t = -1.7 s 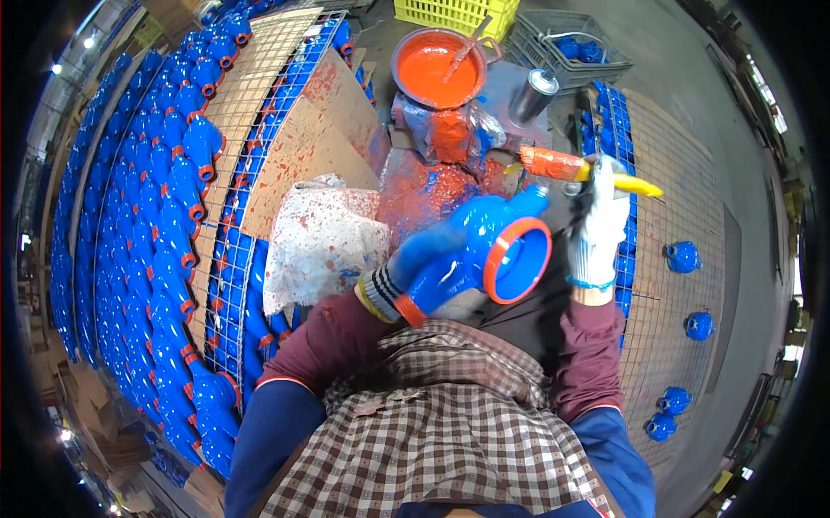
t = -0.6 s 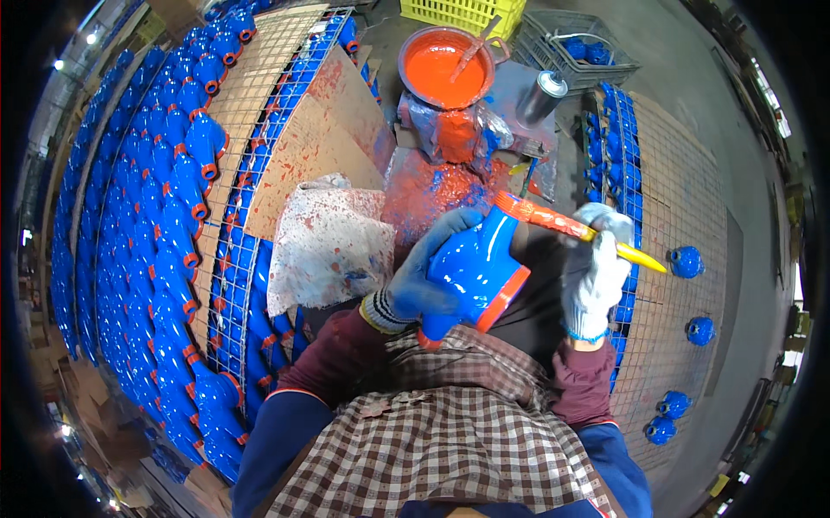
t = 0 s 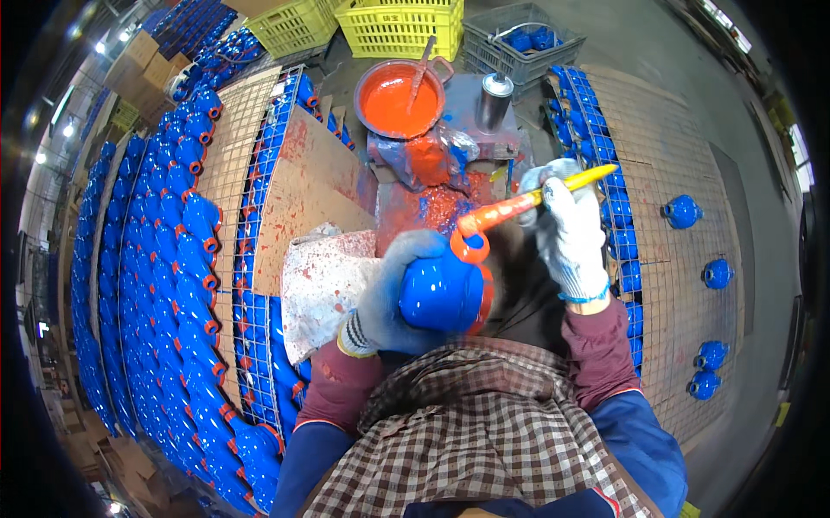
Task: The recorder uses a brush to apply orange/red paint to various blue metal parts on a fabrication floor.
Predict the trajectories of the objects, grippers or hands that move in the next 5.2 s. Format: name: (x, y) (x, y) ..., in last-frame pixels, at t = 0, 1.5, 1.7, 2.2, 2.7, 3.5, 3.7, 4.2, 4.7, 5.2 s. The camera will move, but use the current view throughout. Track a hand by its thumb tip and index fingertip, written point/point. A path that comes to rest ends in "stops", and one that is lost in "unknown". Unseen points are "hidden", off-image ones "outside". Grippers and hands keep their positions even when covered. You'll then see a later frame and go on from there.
yellow-handled paintbrush: (538, 197) (597, 190) (588, 194) (581, 203) (637, 203) (706, 220) (665, 206) (518, 158) (447, 117) (485, 144)
blue metal valve body: (445, 287) (324, 183) (260, 160) (209, 185) (197, 177) (203, 179) stops
blue metal valve body: (681, 211) (681, 211) (681, 211) (681, 211) (681, 211) (658, 206) (586, 217) (374, 182) (334, 211) (361, 218)
left hand: (440, 339)/(438, 252) (310, 179)/(325, 158) (258, 148)/(261, 140) (219, 175)/(195, 179) (212, 177)/(187, 170) (451, 265)/(443, 215) (564, 288)/(558, 227) (335, 200)/(364, 168) (292, 220)/(321, 192) (334, 221)/(358, 201)
right hand: (551, 183)/(545, 171) (599, 209)/(604, 175) (591, 201)/(590, 190) (595, 189)/(587, 199) (632, 200)/(630, 192) (682, 215)/(691, 213) (665, 218)/(670, 211) (553, 151)/(524, 137) (439, 114)/(446, 120) (499, 130)/(484, 133)

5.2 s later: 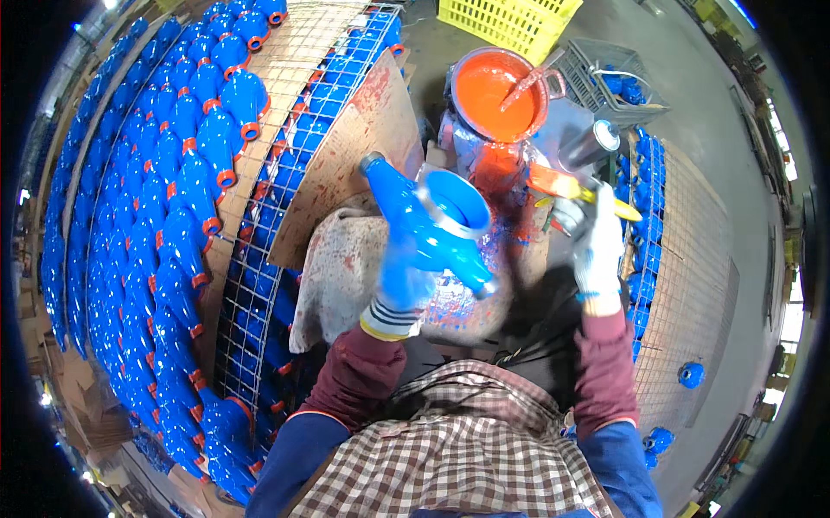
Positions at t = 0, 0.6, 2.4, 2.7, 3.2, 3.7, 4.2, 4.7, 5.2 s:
yellow-handled paintbrush: (582, 193) (635, 284) (608, 241) (634, 295) (594, 266) (620, 235) (636, 285) (599, 278) (648, 308)
blue metal valve body: (433, 220) (541, 325) (531, 314) (523, 319) (569, 340) (555, 331) (542, 314) (518, 347) (528, 323)
left hand: (409, 219)/(429, 195) (532, 340)/(553, 310) (519, 341)/(538, 280) (534, 342)/(536, 278) (455, 317)/(550, 300) (543, 349)/(571, 303) (533, 335)/(556, 284) (479, 350)/(530, 298) (514, 348)/(544, 291)
right hand: (604, 189)/(584, 181) (623, 264)/(632, 257) (595, 247)/(602, 231) (622, 286)/(632, 282) (602, 273)/(579, 264) (611, 238)/(618, 226) (617, 279)/(629, 275) (612, 277)/(599, 260) (658, 302)/(661, 289)

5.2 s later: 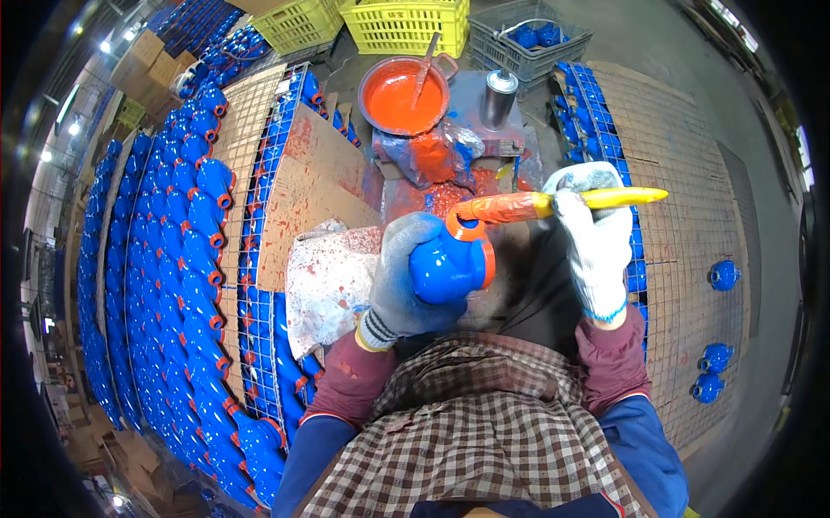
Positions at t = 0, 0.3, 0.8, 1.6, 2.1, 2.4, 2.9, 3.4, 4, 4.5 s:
yellow-handled paintbrush: (555, 202) (555, 205) (539, 204) (504, 264) (554, 264) (553, 226) (494, 206) (509, 225) (544, 238) (621, 225)
blue metal valve body: (449, 264) (425, 252) (428, 254) (416, 245) (395, 218) (386, 205) (427, 219) (368, 191) (225, 145) (210, 152)
left hand: (459, 295)/(440, 228) (449, 271)/(417, 239) (445, 278)/(453, 281) (442, 260)/(406, 223) (360, 203)/(382, 195) (354, 189)/(377, 177) (417, 211)/(416, 198) (332, 180)/(356, 154) (235, 134)/(212, 141) (224, 147)/(203, 144)
right hand: (560, 191)/(562, 178) (574, 189)/(566, 182) (522, 200)/(534, 190) (498, 290)/(508, 271) (545, 270)/(557, 258) (553, 236)/(566, 224) (492, 223)/(498, 198) (507, 236)/(510, 224) (545, 244)/(552, 234) (604, 236)/(609, 222)

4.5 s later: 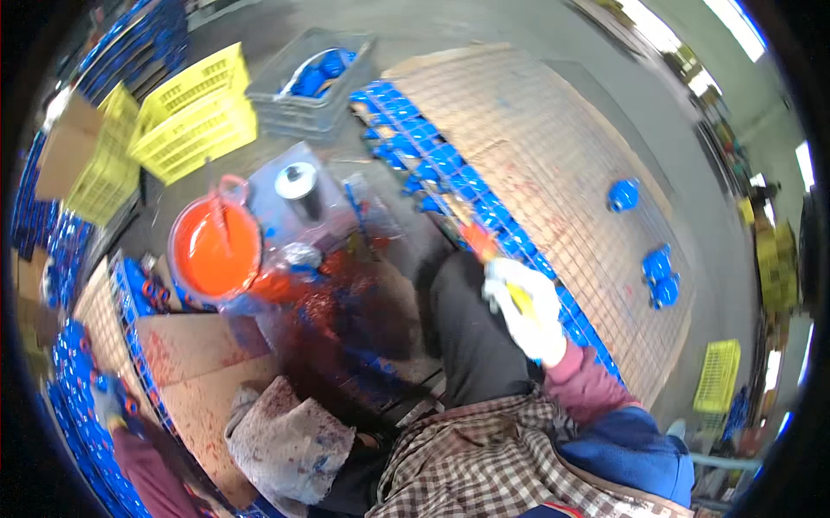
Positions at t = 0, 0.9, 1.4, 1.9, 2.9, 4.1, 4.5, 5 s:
yellow-handled paintbrush: (503, 272) (615, 189) (535, 261) (321, 309) (131, 386) (232, 313) (386, 329) (296, 265)
blue metal valve body: (624, 196) (571, 217) (531, 232) (276, 287) (332, 286) (290, 318) (284, 369) (291, 360)
left hand: (110, 375)/(94, 377) (286, 467)/(261, 452) (548, 421)/(464, 334) (228, 471)/(202, 403) (248, 399)/(245, 377) (224, 419)/(221, 381) (220, 447)/(224, 397) (229, 423)/(238, 377)
right hand: (490, 295)/(488, 276) (615, 192)/(609, 189) (560, 317)/(560, 272) (352, 349)/(324, 264) (139, 394)/(131, 383) (258, 346)/(236, 287) (417, 318)/(384, 309) (300, 269)/(298, 253)

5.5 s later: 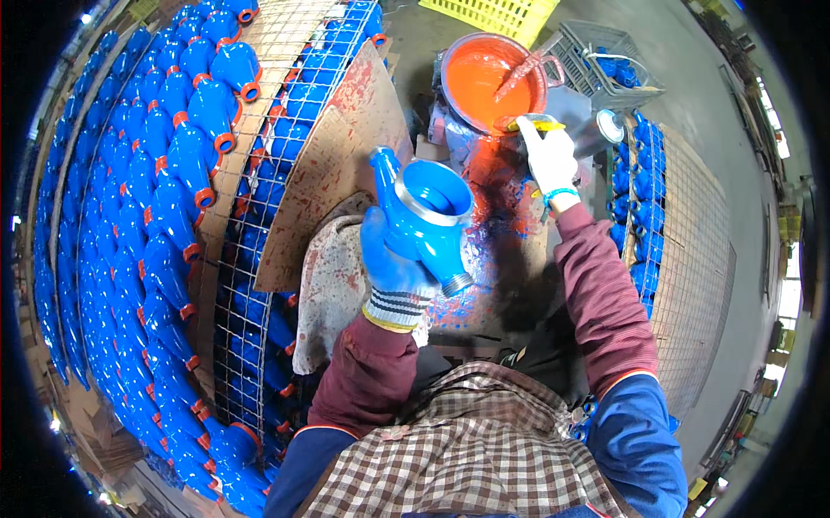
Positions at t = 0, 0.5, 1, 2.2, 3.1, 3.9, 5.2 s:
yellow-handled paintbrush: (532, 126) (621, 249) (644, 314) (633, 298) (642, 310) (635, 272) (654, 338)
blue metal valve body: (423, 218) (488, 291) (552, 351) (515, 327) (538, 341) (577, 364) (551, 365)
left hand: (365, 206)/(422, 173) (507, 325)/(480, 265) (541, 364)/(564, 338) (501, 298)/(558, 308) (541, 373)/(547, 304) (551, 335)/(584, 312) (537, 406)/(554, 304)
right hand: (527, 127)/(536, 129) (631, 244)/(623, 228) (631, 301)/(637, 289) (647, 298)/(645, 279) (626, 305)/(635, 298) (627, 288)/(637, 264) (660, 339)/(660, 329)

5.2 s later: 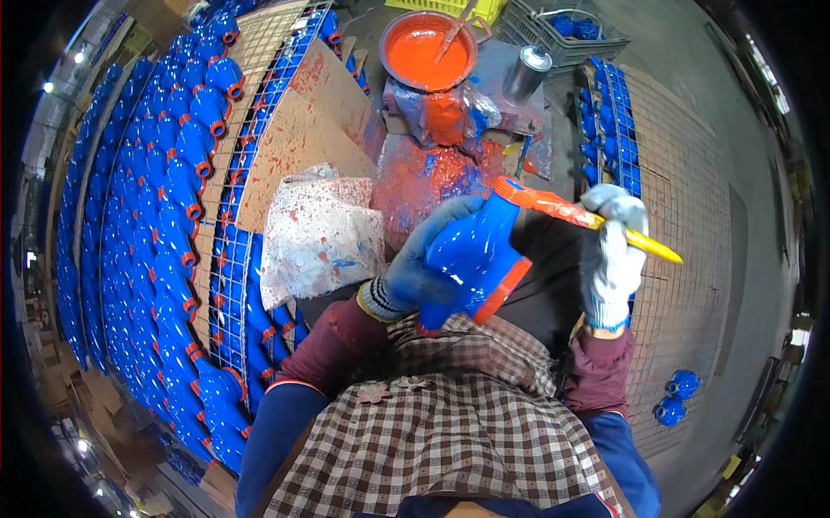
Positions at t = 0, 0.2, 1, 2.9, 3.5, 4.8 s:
yellow-handled paintbrush: (594, 221) (553, 203) (580, 211) (576, 227) (588, 201) (553, 184)
blue metal valve body: (475, 259) (476, 278) (443, 234) (472, 239) (452, 224) (256, 333)
left hand: (454, 295)/(475, 204) (417, 272)/(502, 236) (454, 260)/(443, 202) (466, 235)/(475, 197) (440, 208)/(451, 183) (273, 346)/(227, 310)
right hand: (601, 220)/(601, 213) (571, 198)/(555, 183) (603, 201)/(596, 190) (566, 232)/(581, 220) (600, 201)/(597, 189) (567, 188)/(557, 177)

